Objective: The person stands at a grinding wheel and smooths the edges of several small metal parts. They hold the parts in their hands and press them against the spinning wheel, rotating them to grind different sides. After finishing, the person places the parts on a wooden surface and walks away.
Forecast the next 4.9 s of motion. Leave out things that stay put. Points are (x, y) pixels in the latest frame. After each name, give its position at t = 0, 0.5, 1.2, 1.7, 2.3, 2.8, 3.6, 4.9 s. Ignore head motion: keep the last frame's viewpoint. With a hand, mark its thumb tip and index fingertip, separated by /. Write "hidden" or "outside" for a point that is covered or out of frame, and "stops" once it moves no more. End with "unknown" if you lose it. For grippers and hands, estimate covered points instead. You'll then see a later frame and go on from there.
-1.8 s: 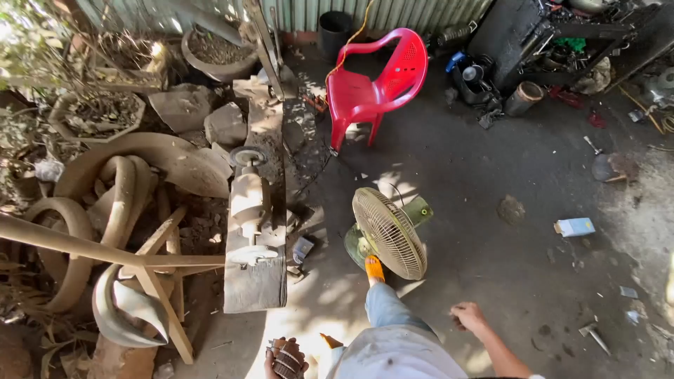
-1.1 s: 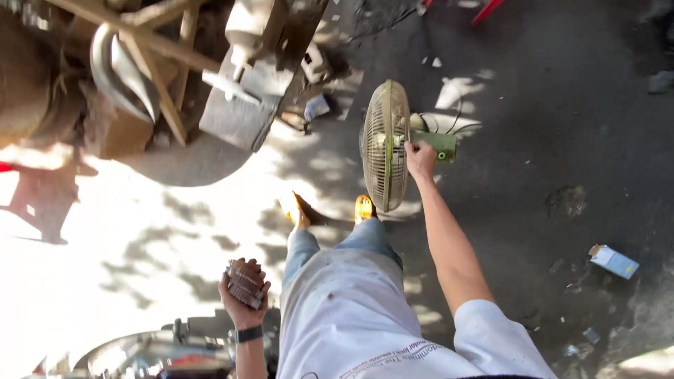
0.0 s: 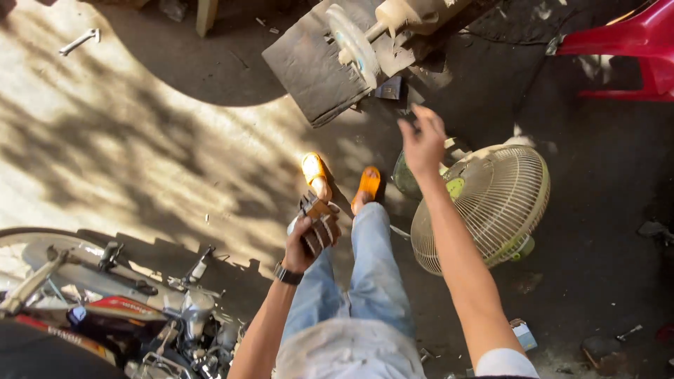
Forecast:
bunch of curved metal clutch shoes: (318, 221) (305, 212) (333, 166) (325, 178) (311, 202) (304, 219) (308, 218) (297, 211)
curved metal clutch shoe: hidden hidden (350, 164) (389, 169) (397, 83) (388, 70) (394, 76) (391, 76)
left hand: (310, 207)/(328, 212) (297, 208)/(311, 197) (328, 147)/(334, 155) (321, 171)/(326, 154) (304, 198)/(321, 190) (297, 217)/(309, 204) (299, 217)/(313, 202) (286, 205)/(285, 180)
right hand: (401, 118)/(412, 106) (391, 93)/(400, 82) (347, 169)/(348, 160) (403, 163)/(398, 162) (394, 75)/(395, 72) (387, 60)/(392, 73) (394, 65)/(389, 67) (391, 69)/(387, 65)

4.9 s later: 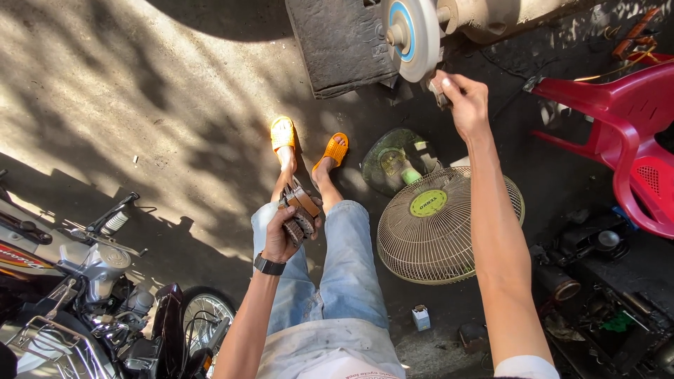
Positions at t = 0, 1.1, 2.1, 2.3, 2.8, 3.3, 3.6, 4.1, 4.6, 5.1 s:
bunch of curved metal clutch shoes: (301, 211) (298, 212) (285, 212) (289, 214) (308, 207) (306, 205) (323, 200) (340, 195) (318, 150) (329, 43)
curved metal clutch shoe: (438, 88) (442, 84) (439, 83) (439, 89) (436, 78) (413, 164) (409, 173) (423, 165) (412, 163) (374, 201)
left hand: (295, 205)/(288, 168) (292, 210)/(311, 198) (280, 204)/(272, 161) (285, 202)/(302, 214) (304, 200)/(317, 212) (298, 197)/(313, 214) (313, 195)/(331, 196) (334, 187)/(342, 199) (337, 163)/(330, 158) (338, 75)/(344, 34)
right hand: (442, 81)/(437, 74) (442, 72)/(438, 63) (442, 73)/(436, 64) (441, 76)/(435, 70) (438, 65)/(434, 64) (425, 169)/(406, 146) (394, 180)/(413, 165) (438, 168)/(429, 159) (427, 166)/(419, 158) (384, 205)/(381, 198)

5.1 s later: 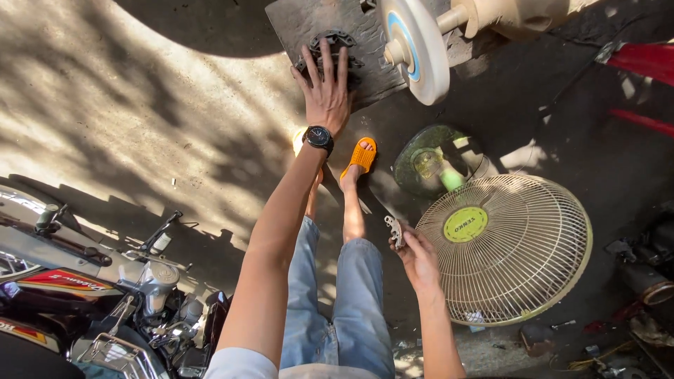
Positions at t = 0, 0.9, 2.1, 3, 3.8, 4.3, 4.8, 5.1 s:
curved metal clutch shoe: (395, 232) (399, 179) (421, 112) (440, 110) (415, 113) (327, 182) (279, 174) (266, 165)
curved metal clutch shoe: hidden hidden hidden hidden hidden hidden (330, 86) (338, 99)
left hand: (345, 91)/(345, 47) (396, 180)/(399, 168) (412, 115)/(408, 116) (424, 112)/(423, 112) (402, 127)/(401, 128) (337, 179)/(338, 180) (287, 175)/(285, 171) (283, 155)/(278, 164)
right hand: (406, 236)/(403, 227) (415, 172)/(405, 166) (433, 113)/(434, 109) (442, 110)/(439, 108) (423, 112)/(422, 118) (349, 170)/(348, 161) (312, 99)/(318, 108) (328, 109)/(329, 114)

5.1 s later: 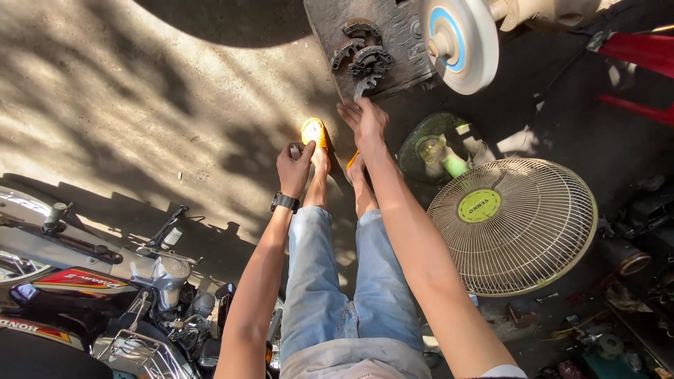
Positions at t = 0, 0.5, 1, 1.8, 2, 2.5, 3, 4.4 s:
curved metal clutch shoe: (296, 152) (395, 172) hidden hidden hidden (440, 131) (452, 130) hidden
curved metal clutch shoe: (365, 85) (412, 150) (438, 127) (431, 119) (441, 107) (444, 94) (461, 93) (429, 146)
left hand: (314, 142)/(307, 151) (414, 156)/(406, 137) (416, 121)/(424, 128) (432, 127)/(426, 117) (438, 113)/(432, 105) (440, 96)/(439, 93) (455, 96)/(453, 93) (429, 154)/(426, 127)
right hand: (357, 95)/(355, 100) (423, 162)/(429, 152) (458, 134)/(454, 130) (445, 126)/(448, 119) (457, 117)/(462, 109) (457, 101)/(463, 94) (472, 107)/(480, 97) (427, 155)/(430, 137)

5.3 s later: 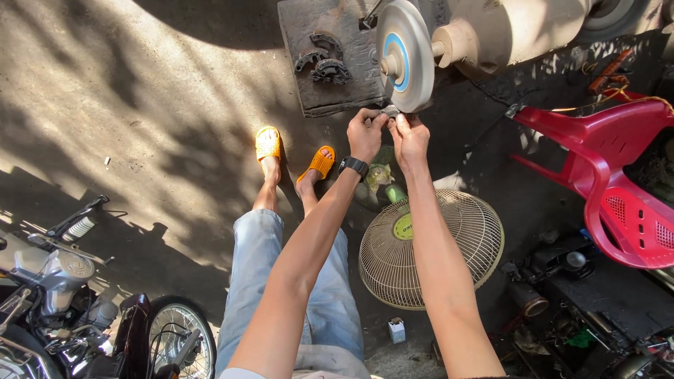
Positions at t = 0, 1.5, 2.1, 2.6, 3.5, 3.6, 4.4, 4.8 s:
curved metal clutch shoe: (388, 113) (393, 115) (320, 173) (252, 182) (316, 167) (339, 171) (386, 146) (396, 141)
curved metal clutch shoe: (306, 60) (306, 60) (306, 60) (309, 47) (340, 128) (360, 143) (396, 110) (405, 110)
left hand: (384, 115)/(380, 113) (388, 123)/(384, 123) (318, 148)/(328, 152) (259, 165)/(261, 175) (337, 150)/(327, 133) (356, 148)/(348, 134) (394, 115)/(389, 110) (405, 114)/(400, 111)
right hand: (399, 114)/(402, 109) (404, 115)/(403, 113) (333, 165)/(337, 155) (309, 101)/(296, 61) (353, 137)/(362, 130) (374, 154)/(382, 147) (407, 116)/(411, 111) (415, 117)/(419, 110)

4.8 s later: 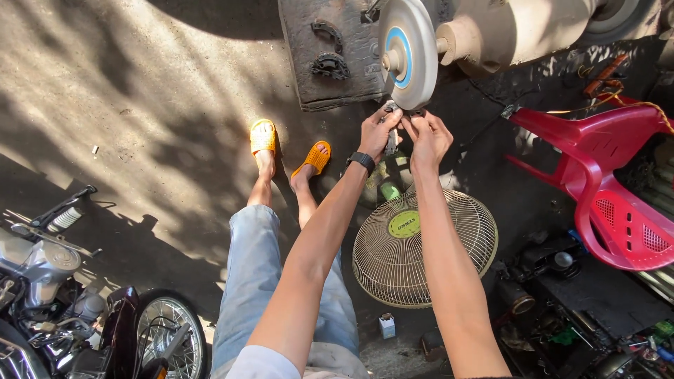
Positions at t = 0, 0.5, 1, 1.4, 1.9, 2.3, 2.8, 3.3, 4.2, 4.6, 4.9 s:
curved metal clutch shoe: (392, 140) (396, 143) (391, 142) (398, 142) (368, 150) (367, 141) (365, 129) (362, 118) (371, 119) (358, 126) (318, 170)
curved metal clutch shoe: (402, 109) (409, 111) (403, 109) (408, 110) (380, 115) (361, 154) (380, 130) (384, 106) (393, 108) (384, 107) (362, 149)
left hand: (401, 113)/(397, 110) (409, 113)/(403, 108) (401, 112)/(395, 106) (407, 114)/(400, 108) (377, 120)/(369, 106) (367, 161)/(362, 136) (366, 135)/(364, 126) (376, 109)/(371, 108) (387, 111)/(382, 111) (373, 120)/(368, 117) (322, 150)/(325, 144)
right hand: (412, 117)/(416, 110) (420, 119)/(426, 115) (413, 112)/(417, 107) (420, 116)/(423, 112) (387, 123)/(393, 118) (357, 160)/(364, 139) (378, 130)/(382, 123) (389, 105)/(393, 100) (401, 108)/(404, 106) (385, 112)/(384, 110) (358, 151)/(360, 139)

